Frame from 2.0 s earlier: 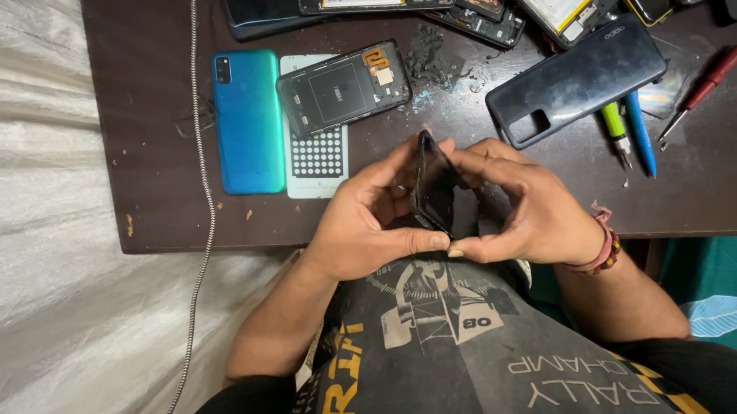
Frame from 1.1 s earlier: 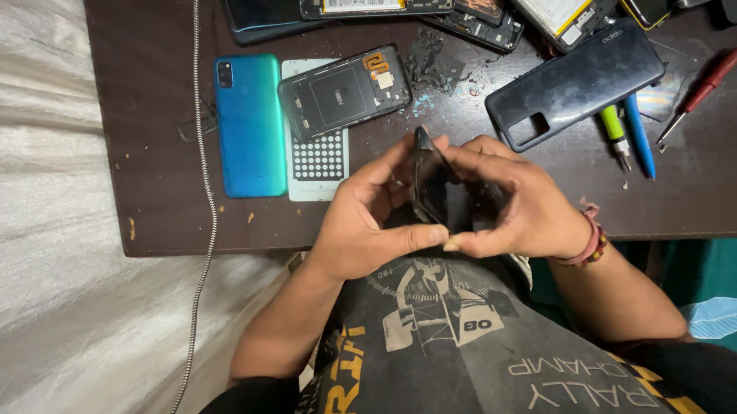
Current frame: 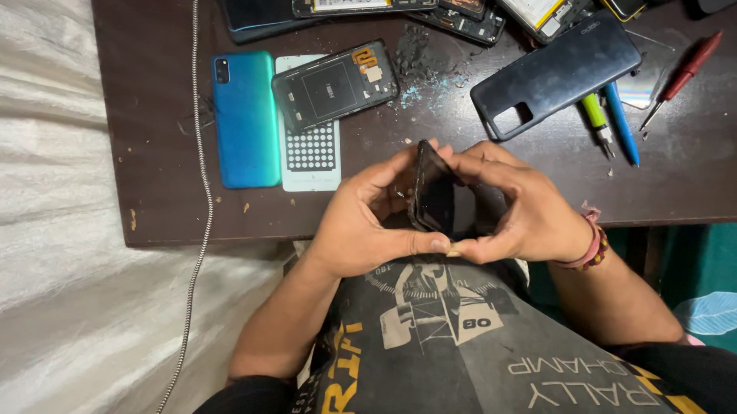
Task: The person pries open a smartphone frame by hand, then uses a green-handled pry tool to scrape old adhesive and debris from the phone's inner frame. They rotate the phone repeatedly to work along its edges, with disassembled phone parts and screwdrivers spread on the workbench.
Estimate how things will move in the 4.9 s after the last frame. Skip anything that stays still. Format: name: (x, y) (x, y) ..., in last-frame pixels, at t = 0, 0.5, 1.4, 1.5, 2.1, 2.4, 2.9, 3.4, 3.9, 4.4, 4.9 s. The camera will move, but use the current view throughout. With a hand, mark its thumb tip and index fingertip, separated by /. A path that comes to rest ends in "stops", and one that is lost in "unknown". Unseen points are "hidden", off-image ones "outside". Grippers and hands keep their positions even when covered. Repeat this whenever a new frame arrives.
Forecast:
black smartphone frame with loose screen: (439, 193) (443, 193) (436, 190) (437, 190) (425, 182) (414, 181) (419, 170) (420, 170) (427, 181) (429, 191) (431, 195)
left hand: (439, 246)/(432, 144) (443, 244)/(436, 143) (445, 229)/(431, 142) (444, 229)/(431, 143) (415, 179)/(410, 127) (387, 148)/(403, 134) (376, 144)/(401, 137) (378, 145)/(403, 132) (412, 176)/(402, 124) (419, 218)/(412, 127) (419, 227)/(415, 136)
right hand: (457, 253)/(443, 157) (462, 251)/(445, 154) (460, 247)/(438, 154) (459, 248)/(436, 155) (470, 217)/(446, 146) (469, 254)/(453, 178) (468, 212)/(460, 175) (470, 206)/(464, 176) (461, 264)/(446, 154) (459, 280)/(440, 172) (459, 282)/(438, 170)

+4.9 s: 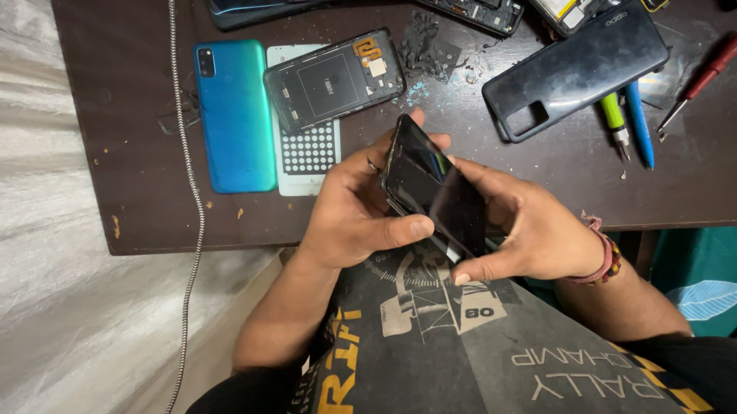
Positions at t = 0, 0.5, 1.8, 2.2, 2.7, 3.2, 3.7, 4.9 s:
black smartphone frame with loose screen: (433, 191) (435, 193) (442, 203) (442, 206) (443, 208) stops
left hand: (422, 227)/(418, 129) (425, 232)/(419, 131) (435, 261)/(424, 141) (446, 269)/(427, 147) (444, 273)/(431, 150) (432, 270)/(430, 158) (429, 272)/(428, 157) (425, 272)/(420, 146)
right hand: (461, 280)/(439, 163) (459, 278)/(444, 159) (456, 270)/(449, 163) (445, 259)/(460, 167) (451, 263)/(466, 171) (447, 272)/(462, 176) (443, 281)/(454, 180) (461, 277)/(467, 183)

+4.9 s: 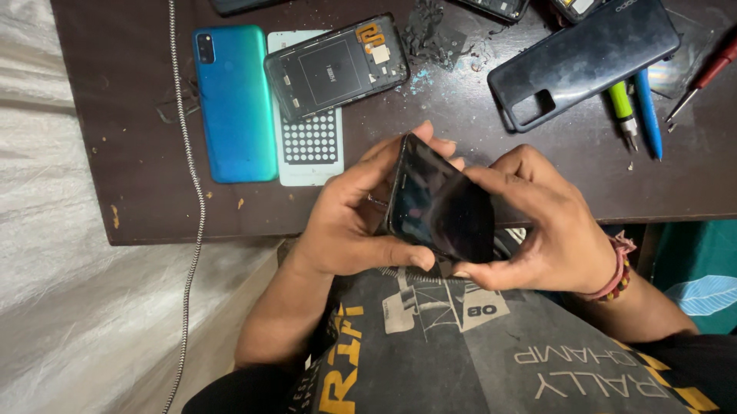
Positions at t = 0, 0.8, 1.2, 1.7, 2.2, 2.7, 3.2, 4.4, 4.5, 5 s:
black smartphone frame with loose screen: (441, 204) (443, 198) (443, 199) (440, 172) (427, 167) (411, 170) (417, 172) (425, 149) (415, 148) (415, 148)
green-handled pry tool: (621, 101) (621, 101) (621, 101) (621, 101) (621, 101) (621, 101) (621, 98) (549, 174) (548, 175) (501, 187)
left hand: (427, 265)/(423, 137) (434, 259)/(423, 138) (434, 261)/(427, 138) (436, 212)/(428, 128) (438, 212)/(429, 128) (416, 210)/(423, 129) (420, 205)/(417, 154) (454, 205)/(443, 147) (469, 207)/(461, 157) (460, 194)/(468, 174)
right hand: (463, 270)/(470, 175) (470, 270)/(463, 168) (470, 271)/(464, 168) (451, 243)/(449, 159) (448, 239)/(446, 163) (535, 153)/(558, 118) (613, 119)/(642, 96) (562, 171)/(539, 174) (559, 178)/(543, 176) (513, 201)/(529, 197)

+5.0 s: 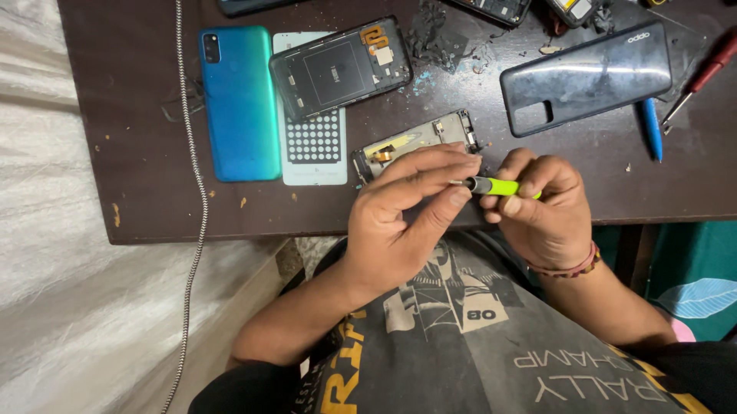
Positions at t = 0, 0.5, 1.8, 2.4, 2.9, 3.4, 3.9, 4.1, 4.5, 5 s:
black smartphone frame with loose screen: (416, 147) (419, 153) (463, 152) (454, 132) (451, 131) (445, 136) (457, 170) (450, 177) stops
green-handled pry tool: (502, 187) (601, 160) (493, 172) (480, 175) (477, 181) (478, 183) (542, 134) (526, 151) (532, 158) (500, 208)
left hand: (460, 195)/(469, 176) (431, 210)/(425, 139) (452, 200)/(447, 138) (451, 186)/(435, 125) (455, 187)/(432, 116) (455, 199)/(431, 113) (450, 225)/(436, 130) (442, 225)/(435, 125) (441, 218)/(432, 125) (446, 210)/(441, 122)
right hand: (512, 203)/(528, 199) (638, 154)/(606, 157) (446, 214)/(486, 109) (440, 229)/(490, 106) (446, 226)/(475, 121) (446, 226)/(468, 122) (488, 181)/(554, 71) (477, 193)/(508, 100) (472, 193)/(524, 108) (472, 185)/(481, 181)

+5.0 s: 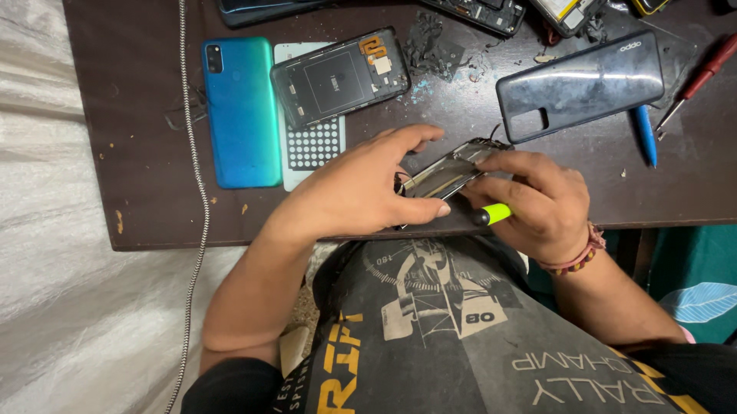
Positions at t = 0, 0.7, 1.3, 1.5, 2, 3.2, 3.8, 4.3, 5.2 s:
black smartphone frame with loose screen: (447, 178) (440, 161) (441, 160) (444, 160) (444, 155) (444, 170) stops
green-handled pry tool: (497, 213) (490, 179) (505, 169) (513, 164) (518, 172) (509, 189) (500, 211) (532, 220) (538, 230)
left hand: (445, 214)/(440, 128) (425, 195)/(423, 123) (428, 168)/(411, 102) (428, 155)/(414, 101) (423, 180)/(424, 146) (455, 187)/(426, 151) (455, 183)/(426, 151) (455, 182)/(425, 146) (474, 192)/(449, 177)
right hand: (471, 190)/(480, 186) (476, 177)/(473, 164) (474, 176)/(493, 159) (479, 169)/(502, 152) (480, 173)/(500, 155) (468, 190)/(487, 171) (488, 202)/(482, 186) (500, 197)/(512, 184) (504, 202)/(518, 195)

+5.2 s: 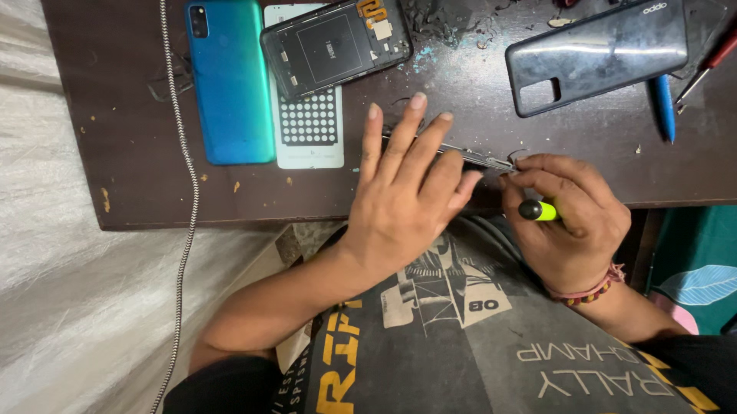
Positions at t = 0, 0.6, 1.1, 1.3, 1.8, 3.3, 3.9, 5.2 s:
green-handled pry tool: (544, 212) (554, 205) (645, 187) (636, 187) (605, 215) (608, 220) (599, 219) (593, 222)
left hand: (477, 172)/(452, 156) (475, 169)/(452, 149) (501, 178)/(451, 153) (502, 183)/(448, 158) (501, 183)/(446, 155) (499, 187)/(444, 162) (489, 187)/(455, 165) (504, 186)/(476, 172)
right hand: (508, 183)/(523, 175) (510, 178)/(520, 169) (651, 164)/(591, 173) (692, 176)/(615, 179) (547, 194)/(579, 190) (547, 194)/(568, 197) (537, 195)/(558, 195) (528, 200)/(559, 198)

